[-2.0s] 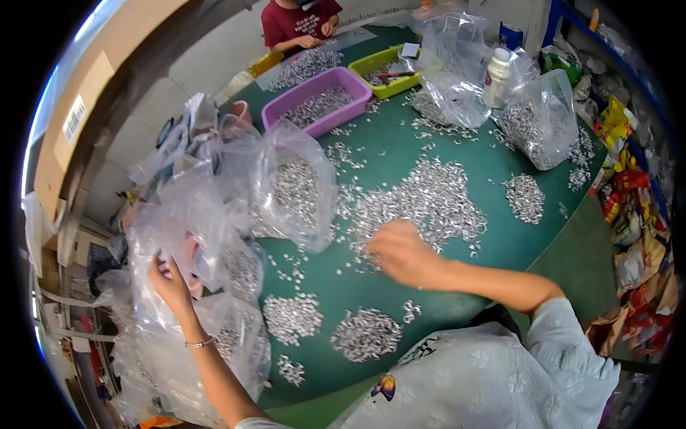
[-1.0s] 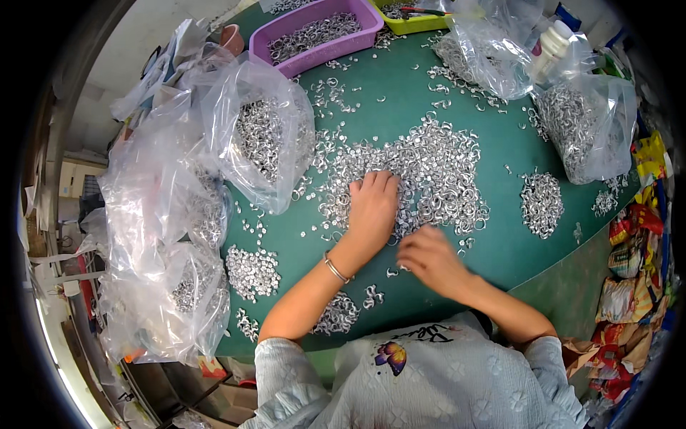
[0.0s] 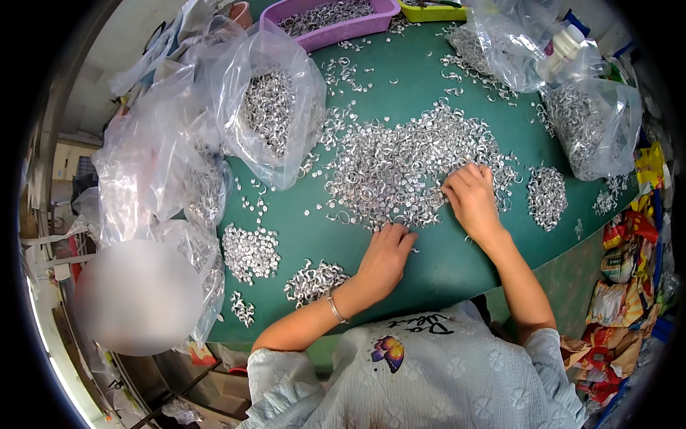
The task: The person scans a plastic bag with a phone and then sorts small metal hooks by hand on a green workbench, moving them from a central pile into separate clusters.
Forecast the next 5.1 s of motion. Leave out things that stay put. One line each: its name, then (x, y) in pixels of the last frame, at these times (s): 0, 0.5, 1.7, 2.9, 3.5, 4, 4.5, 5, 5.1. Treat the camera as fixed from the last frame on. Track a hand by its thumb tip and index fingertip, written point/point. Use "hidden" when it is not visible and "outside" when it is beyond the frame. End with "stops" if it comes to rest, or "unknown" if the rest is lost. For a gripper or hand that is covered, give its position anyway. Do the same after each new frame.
large pile of small silver metal hooks: (413, 166) (411, 167) (411, 160) (399, 160) (408, 160) (402, 163) (393, 160) (391, 169) (393, 168)
left hand: (397, 256)/(414, 239) (388, 282)/(393, 270) (412, 212)/(418, 191) (367, 208)/(353, 180) (369, 224)/(377, 210) (351, 191)/(352, 169) (376, 242)/(381, 221) (374, 275)/(378, 256) (387, 269)/(389, 248)
right hand: (443, 191)/(445, 186) (475, 194)/(481, 178) (457, 215)/(456, 203) (400, 196)/(395, 163) (441, 179)/(440, 174) (400, 226)/(403, 222) (400, 171)/(401, 166) (399, 234)/(395, 217) (389, 230)/(378, 212)

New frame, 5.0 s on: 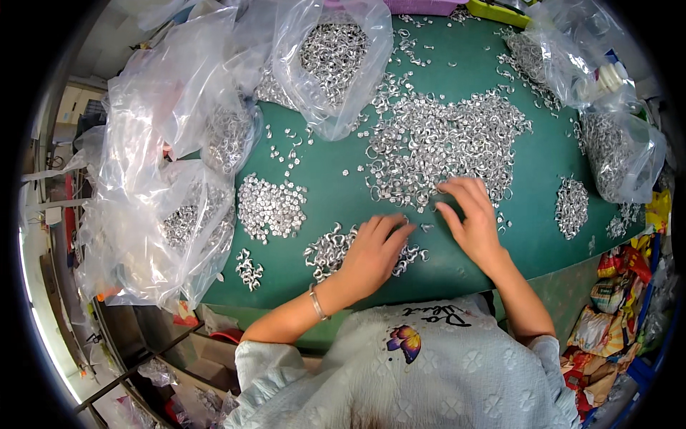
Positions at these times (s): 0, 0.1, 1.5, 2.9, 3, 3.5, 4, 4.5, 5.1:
large pile of small silver metal hooks: (445, 145) (447, 145) (446, 145) (451, 137) (449, 134) (453, 133) (454, 135) (449, 139) (446, 141)
left hand: (403, 251)/(412, 231) (417, 248)/(424, 225) (419, 205)/(425, 186) (394, 129)/(398, 107) (404, 156)/(410, 133) (410, 159)/(416, 140) (420, 142)/(425, 133) (414, 236)/(425, 225) (414, 141)/(417, 127)
right hand: (436, 213)/(436, 195) (426, 207)/(420, 186) (439, 202)/(433, 204) (437, 170)/(436, 156) (443, 175)/(444, 161) (449, 171)/(452, 167) (439, 136)/(439, 119) (435, 133)/(434, 126) (434, 133)/(435, 129)

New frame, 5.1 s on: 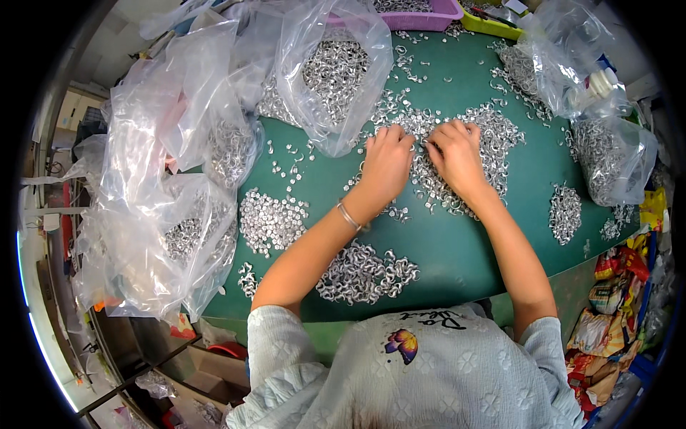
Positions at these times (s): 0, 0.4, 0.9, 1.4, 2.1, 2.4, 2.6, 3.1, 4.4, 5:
large pile of small silver metal hooks: (442, 156) (446, 154) (442, 150) (443, 151) (438, 149) (444, 148) (441, 143) (443, 141) (452, 147) (447, 151)
left hand: (410, 156)/(413, 142) (406, 154)/(414, 147) (402, 152)/(410, 145) (408, 233)/(419, 228) (404, 240)/(417, 220) (411, 175)/(420, 159) (411, 216)/(419, 197) (393, 189)/(405, 174) (431, 190)/(452, 170) (448, 159)/(460, 145)
right hand: (429, 148)/(430, 144) (429, 225)/(431, 208) (449, 153)/(447, 137) (428, 200)/(424, 177) (461, 201)/(460, 187) (437, 178)/(439, 167) (462, 221)/(465, 206) (476, 202)/(476, 192) (443, 219)/(440, 194) (480, 167)/(486, 162)

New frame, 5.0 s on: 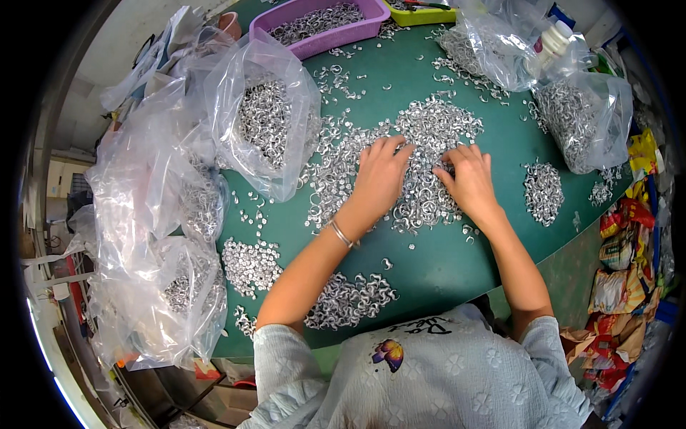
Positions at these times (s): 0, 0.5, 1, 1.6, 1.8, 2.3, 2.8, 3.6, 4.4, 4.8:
left hand: (404, 168)/(412, 152) (391, 157)/(393, 150) (385, 286)/(403, 272) (390, 269)/(401, 249) (396, 230)/(403, 204) (395, 202)/(400, 181) (343, 173)/(349, 152) (391, 194)/(397, 179) (407, 258)/(413, 242) (379, 281)/(391, 265)
right hand: (440, 167)/(445, 160) (436, 179)/(440, 172) (438, 173)/(442, 164) (418, 240)/(422, 220) (420, 209)/(419, 185) (461, 151)/(459, 140) (423, 174)/(428, 166) (415, 202)/(416, 191) (412, 196)/(412, 190) (407, 248)/(399, 230)

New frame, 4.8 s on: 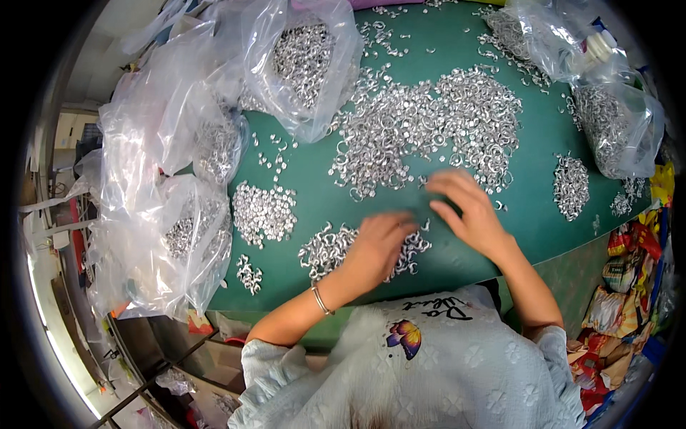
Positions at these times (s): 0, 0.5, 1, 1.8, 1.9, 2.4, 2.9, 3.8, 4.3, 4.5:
large pile of small silver metal hooks: (424, 124) (420, 126) (428, 117) (446, 124) (446, 124) (444, 126) (447, 122) stops
left hand: (398, 244)/(413, 229) (367, 236)/(372, 208) (401, 174)/(405, 151) (386, 170)/(400, 150) (382, 166)/(393, 145) (412, 153)/(428, 133) (420, 137)/(424, 124) (414, 156)/(417, 150) (440, 182)/(452, 162) (424, 177)/(431, 158)
right hand: (432, 213)/(427, 193) (410, 250)/(403, 215) (427, 160)/(425, 142) (420, 188)/(420, 155) (429, 201)/(426, 177) (480, 114)/(481, 112) (471, 135)/(477, 131) (475, 169)/(480, 170) (466, 163)/(468, 156) (475, 166)/(481, 162)

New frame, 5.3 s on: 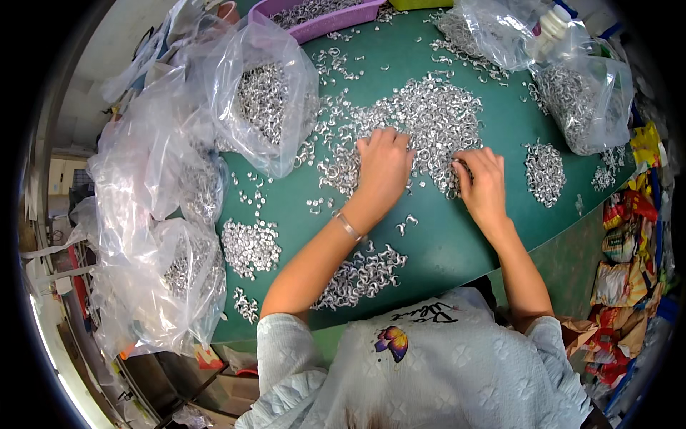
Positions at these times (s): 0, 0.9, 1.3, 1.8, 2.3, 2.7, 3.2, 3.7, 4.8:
left hand: (409, 155)/(408, 142) (410, 244)/(416, 235) (430, 155)/(434, 131) (383, 172)/(384, 162) (414, 141)/(412, 130) (381, 136)/(382, 118) (418, 139)/(421, 127) (412, 132)/(410, 130) (404, 195)/(406, 175)
right hand: (453, 166)/(458, 163) (441, 189)/(444, 185) (446, 137)/(453, 116) (431, 219)/(426, 200) (435, 131)/(434, 128) (436, 133)/(430, 128) (450, 125)/(448, 121) (439, 116)/(436, 108) (425, 178)/(422, 160)

